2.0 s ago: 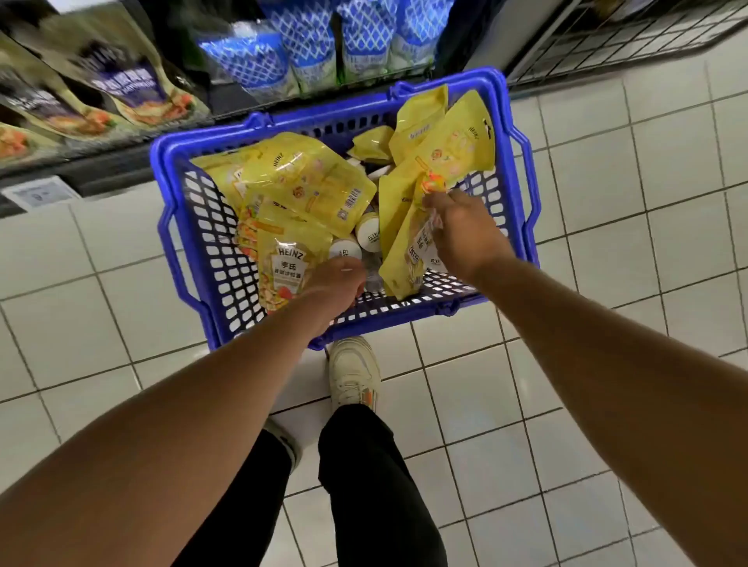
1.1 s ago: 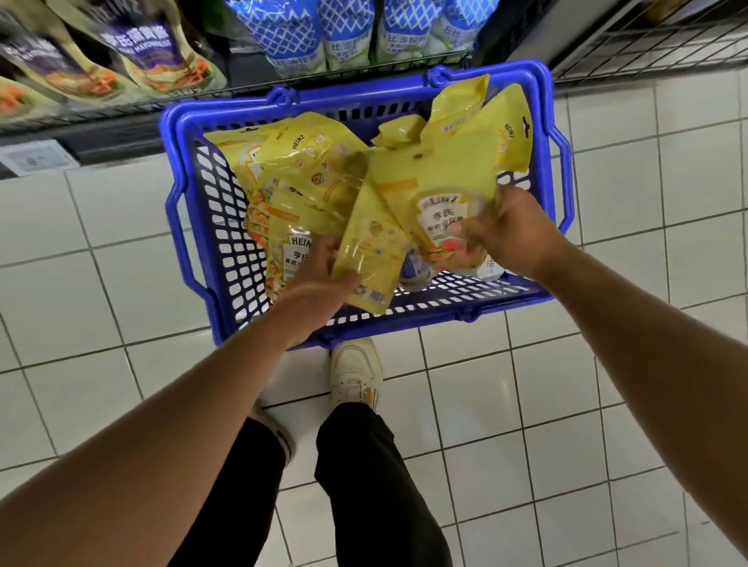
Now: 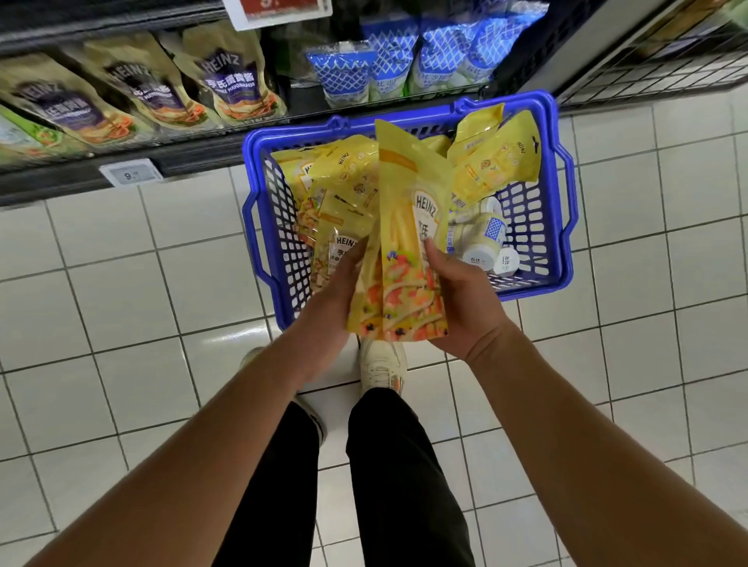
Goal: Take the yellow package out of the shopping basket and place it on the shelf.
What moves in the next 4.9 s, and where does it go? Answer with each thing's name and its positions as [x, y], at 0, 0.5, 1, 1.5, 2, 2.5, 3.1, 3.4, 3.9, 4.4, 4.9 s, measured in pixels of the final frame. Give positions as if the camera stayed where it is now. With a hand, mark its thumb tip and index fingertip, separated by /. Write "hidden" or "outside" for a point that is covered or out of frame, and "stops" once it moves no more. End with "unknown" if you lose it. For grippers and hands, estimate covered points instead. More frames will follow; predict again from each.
yellow Heinz salad dressing pouch: [372, 257] [365, 253] [258, 186] hidden hidden hidden hidden hidden hidden hidden hidden
yellow Heinz salad dressing pouch: [413, 234] [453, 237] [502, 164] hidden hidden hidden hidden hidden hidden hidden hidden
left hand: [365, 300]/[377, 253] [387, 295]/[380, 250] [309, 281]/[304, 213] unknown
right hand: [419, 243]/[384, 238] [456, 246]/[435, 241] [495, 247]/[456, 206] unknown

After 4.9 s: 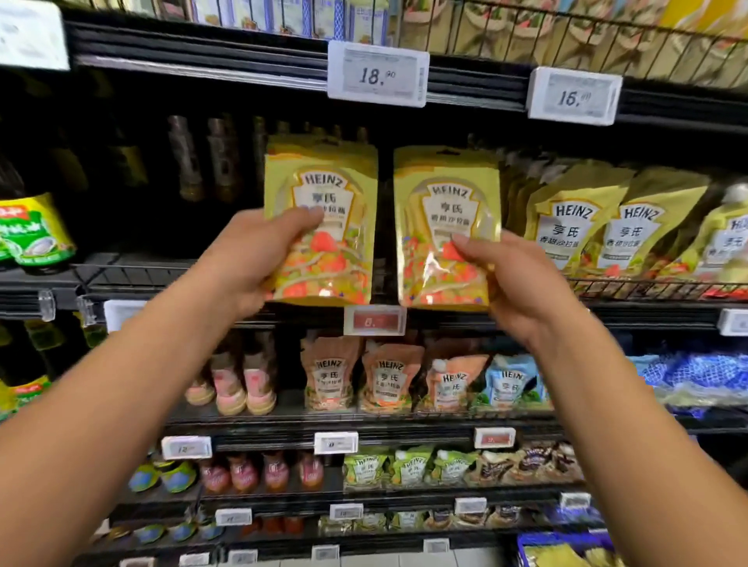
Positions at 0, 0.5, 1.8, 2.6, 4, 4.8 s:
yellow Heinz salad dressing pouch: [320, 220] [337, 168] [346, 182] [346, 183] hidden hidden
yellow Heinz salad dressing pouch: [446, 227] [441, 171] [416, 188] [412, 186] hidden hidden
left hand: [323, 216]/[326, 226] [344, 173]/[336, 167] [344, 187]/[334, 170] [319, 177]/[302, 154] [576, 477]/[586, 470] outside
right hand: [447, 247]/[446, 237] [433, 197]/[435, 185] [425, 185]/[424, 171] [431, 191]/[448, 181] [667, 556]/[671, 548] outside

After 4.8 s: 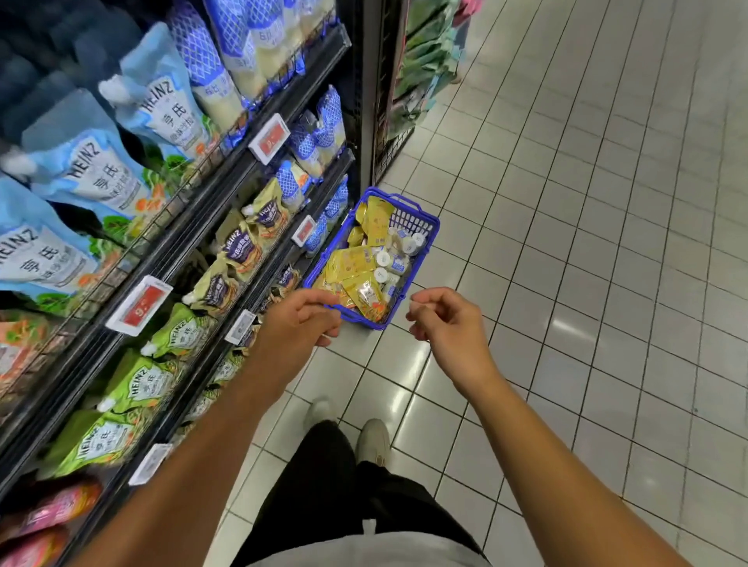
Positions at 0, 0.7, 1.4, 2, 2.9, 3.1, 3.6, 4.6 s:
yellow Heinz salad dressing pouch: [352, 264] [352, 264] [352, 264] [355, 267] [347, 280] [350, 277] [347, 280] [356, 276]
yellow Heinz salad dressing pouch: [367, 295] [367, 295] [367, 295] [363, 295] [374, 284] [377, 283] [379, 283] [379, 272]
left hand: [334, 315]/[335, 303] [339, 239]/[343, 231] [355, 266]/[356, 262] [366, 261]/[354, 247] [354, 262]/[352, 263] [352, 264]/[350, 256] [363, 296]/[353, 266] [371, 267]/[354, 261]
right hand: [416, 308]/[413, 305] [397, 243]/[389, 233] [379, 282]/[384, 277] [367, 301]/[376, 292] [373, 287]/[380, 284] [374, 284]/[382, 282] [375, 283]/[383, 282] [378, 264]/[368, 266]

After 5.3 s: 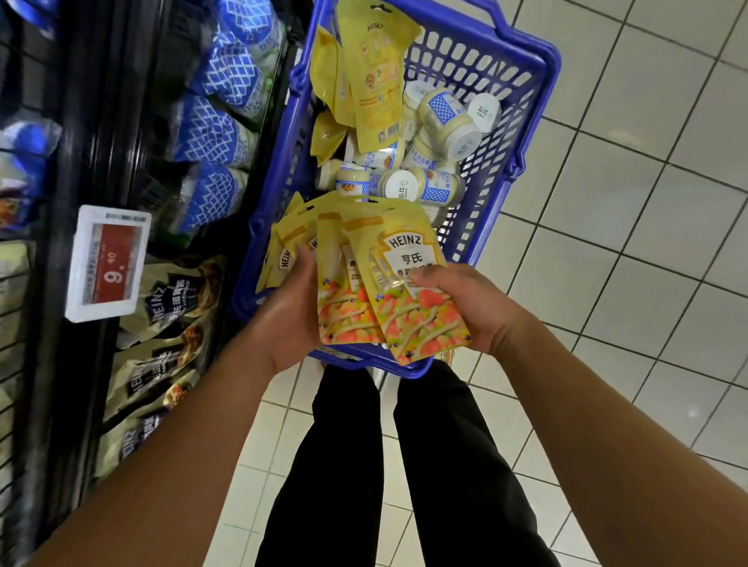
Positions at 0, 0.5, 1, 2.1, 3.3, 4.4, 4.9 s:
yellow Heinz salad dressing pouch: [408, 278] [443, 280] [536, 289] hidden hidden hidden hidden
left hand: [322, 247]/[359, 251] [377, 320]/[350, 265] [386, 403]/[361, 296] unknown
right hand: [410, 276]/[394, 273] [446, 285]/[430, 270] [572, 347]/[507, 284] unknown

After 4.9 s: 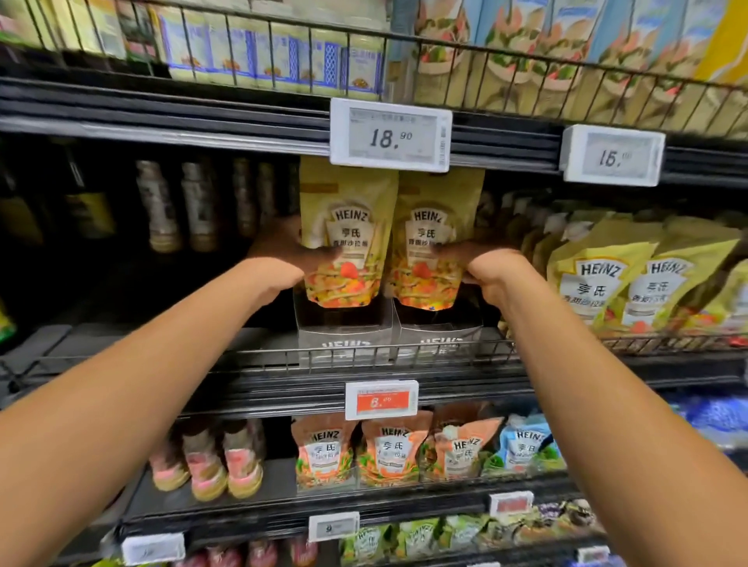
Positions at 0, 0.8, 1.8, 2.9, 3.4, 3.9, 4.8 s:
yellow Heinz salad dressing pouch: [346, 234] [337, 251] [342, 254] [342, 254] hidden hidden hidden
yellow Heinz salad dressing pouch: [430, 237] [425, 250] [418, 250] [418, 250] hidden hidden hidden
left hand: [344, 253]/[334, 232] [329, 236]/[323, 219] [314, 239]/[292, 208] [702, 433]/[709, 414] outside outside outside
right hand: [426, 251]/[431, 250] [430, 242]/[434, 235] [440, 259]/[456, 239] outside outside outside outside

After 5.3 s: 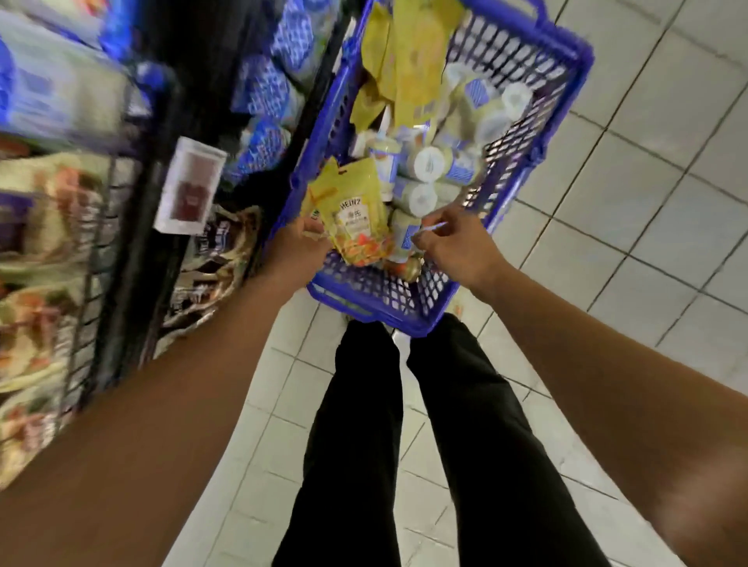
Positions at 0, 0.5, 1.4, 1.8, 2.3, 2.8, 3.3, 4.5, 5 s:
yellow Heinz salad dressing pouch: [354, 213] [350, 211] [397, 220] [438, 213] [539, 207] hidden hidden hidden hidden
yellow Heinz salad dressing pouch: [313, 208] [313, 211] [334, 198] [359, 188] [399, 163] hidden hidden hidden hidden
left hand: [326, 245]/[326, 236] [327, 230]/[319, 232] [353, 220]/[348, 210] [366, 214]/[370, 205] [422, 269]/[422, 211] unknown
right hand: [419, 236]/[425, 229] [351, 231]/[376, 214] [395, 234]/[401, 222] [438, 224]/[437, 214] [526, 275]/[521, 220] unknown

